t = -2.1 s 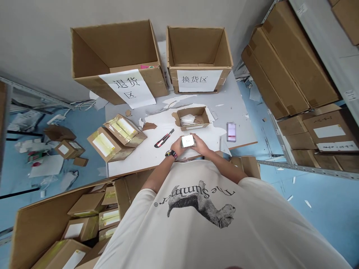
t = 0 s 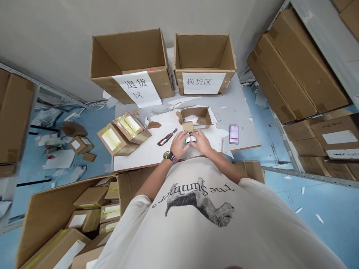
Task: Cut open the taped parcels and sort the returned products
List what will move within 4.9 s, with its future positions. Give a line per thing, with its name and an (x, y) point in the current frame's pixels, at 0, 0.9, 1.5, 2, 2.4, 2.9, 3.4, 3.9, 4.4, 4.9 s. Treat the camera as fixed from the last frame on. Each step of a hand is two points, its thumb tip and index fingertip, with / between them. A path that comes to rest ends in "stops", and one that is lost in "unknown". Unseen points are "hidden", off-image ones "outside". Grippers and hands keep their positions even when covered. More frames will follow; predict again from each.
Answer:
light blue thermos bottle: hidden hidden (190, 140) (190, 140) (189, 139) (190, 134) (194, 116) (200, 118) (196, 111) (199, 115)
left hand: (188, 144)/(190, 135) (189, 143)/(187, 141) (188, 143)/(188, 132) (191, 146)/(188, 131) (191, 145)/(187, 131) (193, 145)/(188, 133) (177, 127)/(179, 121) (184, 119)/(196, 126) (182, 119)/(176, 119) (187, 133)/(187, 127)
right hand: (191, 142)/(189, 136) (191, 141)/(189, 136) (197, 137)/(193, 136) (192, 140)/(188, 137) (192, 142)/(185, 136) (193, 138)/(187, 130) (204, 109)/(208, 103) (206, 114)/(212, 101) (215, 105)/(210, 96) (217, 101)/(211, 89)

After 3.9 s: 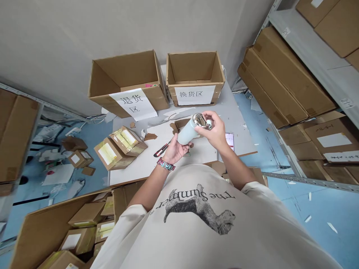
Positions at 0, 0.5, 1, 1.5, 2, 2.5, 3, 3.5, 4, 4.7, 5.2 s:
green and white product box: (190, 146) (190, 146) (190, 146) (190, 146) (190, 146) (190, 146) (190, 146) (182, 149) (181, 147) (182, 148) (180, 146)
light blue thermos bottle: (191, 130) (185, 125) (187, 129) (182, 120) (182, 116) (184, 117) (184, 131) (185, 143) (185, 144) (184, 147) (182, 147)
left hand: (176, 131)/(189, 137) (171, 134)/(167, 133) (178, 146)/(175, 142) (165, 135)/(169, 121) (173, 132)/(165, 117) (174, 134)/(165, 115) (174, 145)/(172, 135) (184, 155)/(184, 141) (182, 153)/(182, 138) (183, 155)/(184, 142) (180, 152)/(182, 139)
right hand: (194, 128)/(199, 115) (202, 119)/(199, 109) (203, 115)/(199, 104) (201, 114)/(206, 94) (198, 113)/(202, 98) (197, 113)/(203, 98) (191, 131)/(197, 116) (188, 145)/(186, 132) (188, 146)/(185, 133) (186, 148)/(181, 137) (183, 151)/(178, 140)

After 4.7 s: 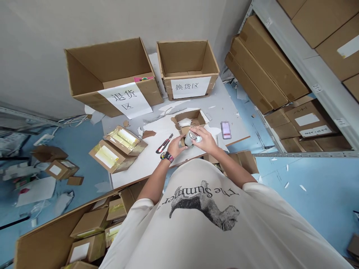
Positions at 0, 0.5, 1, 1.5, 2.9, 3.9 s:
left hand: (187, 147)/(186, 135) (185, 144)/(185, 132) (189, 144)/(187, 136) (188, 140)/(186, 134) (179, 148)/(178, 137) (186, 148)/(187, 140)
right hand: (193, 139)/(187, 129) (189, 143)/(183, 132) (190, 143)/(184, 131) (194, 139)/(192, 138) (195, 139)/(192, 134) (191, 148)/(188, 139)

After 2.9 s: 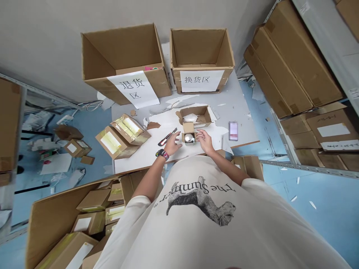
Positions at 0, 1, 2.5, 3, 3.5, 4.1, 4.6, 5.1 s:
green and white product box: (190, 136) (191, 139) (183, 51) (180, 66) (178, 62) stops
light blue thermos bottle: (190, 137) (191, 140) (182, 53) hidden hidden hidden hidden hidden
left hand: (181, 144)/(181, 132) (188, 145)/(190, 136) (185, 65)/(179, 50) (181, 72)/(177, 61) (178, 85)/(183, 79) (173, 128)/(174, 127) (183, 124)/(179, 126) unknown
right hand: (198, 137)/(196, 131) (193, 146)/(191, 136) unknown

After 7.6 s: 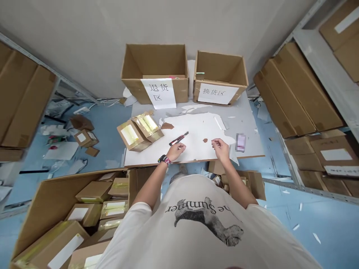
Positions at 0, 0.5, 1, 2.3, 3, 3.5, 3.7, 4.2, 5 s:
yellow-taped cardboard parcel: (148, 126) (148, 124) (147, 128) (200, 129) (202, 138) (203, 148) (204, 142) (201, 142) (201, 138)
left hand: (187, 147)/(186, 148) (158, 138)/(158, 132) (162, 127)/(146, 124) (193, 138)/(203, 126) (196, 141)/(193, 132) (195, 139)/(191, 140) (192, 134)/(191, 136) (192, 136)/(190, 135) (190, 140)/(188, 137)

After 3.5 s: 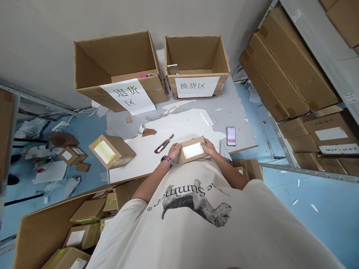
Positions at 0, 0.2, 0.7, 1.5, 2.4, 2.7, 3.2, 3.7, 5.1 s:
yellow-taped cardboard parcel: (192, 150) (192, 145) (189, 144) (188, 139) (197, 137) (190, 138) (185, 139) (188, 142) (180, 142)
red and black utility knife: (164, 144) (164, 144) (164, 144) (164, 144) (164, 144) (164, 144) (164, 144) (164, 144) (188, 137)
left hand: (182, 142)/(179, 144) (177, 138)/(176, 141) (178, 141)/(176, 139) (177, 145)/(175, 141) (184, 139)/(184, 135) (181, 140)/(180, 141) (170, 140)/(173, 143) (173, 140)/(174, 145) (175, 143)/(178, 147)
right hand: (201, 142)/(201, 139) (205, 137)/(203, 135) (201, 142)/(200, 137) (201, 143)/(201, 139) (209, 140)/(207, 142) (202, 143)/(201, 138) (197, 145)/(193, 137) (204, 140)/(201, 139) (183, 139)/(185, 138)

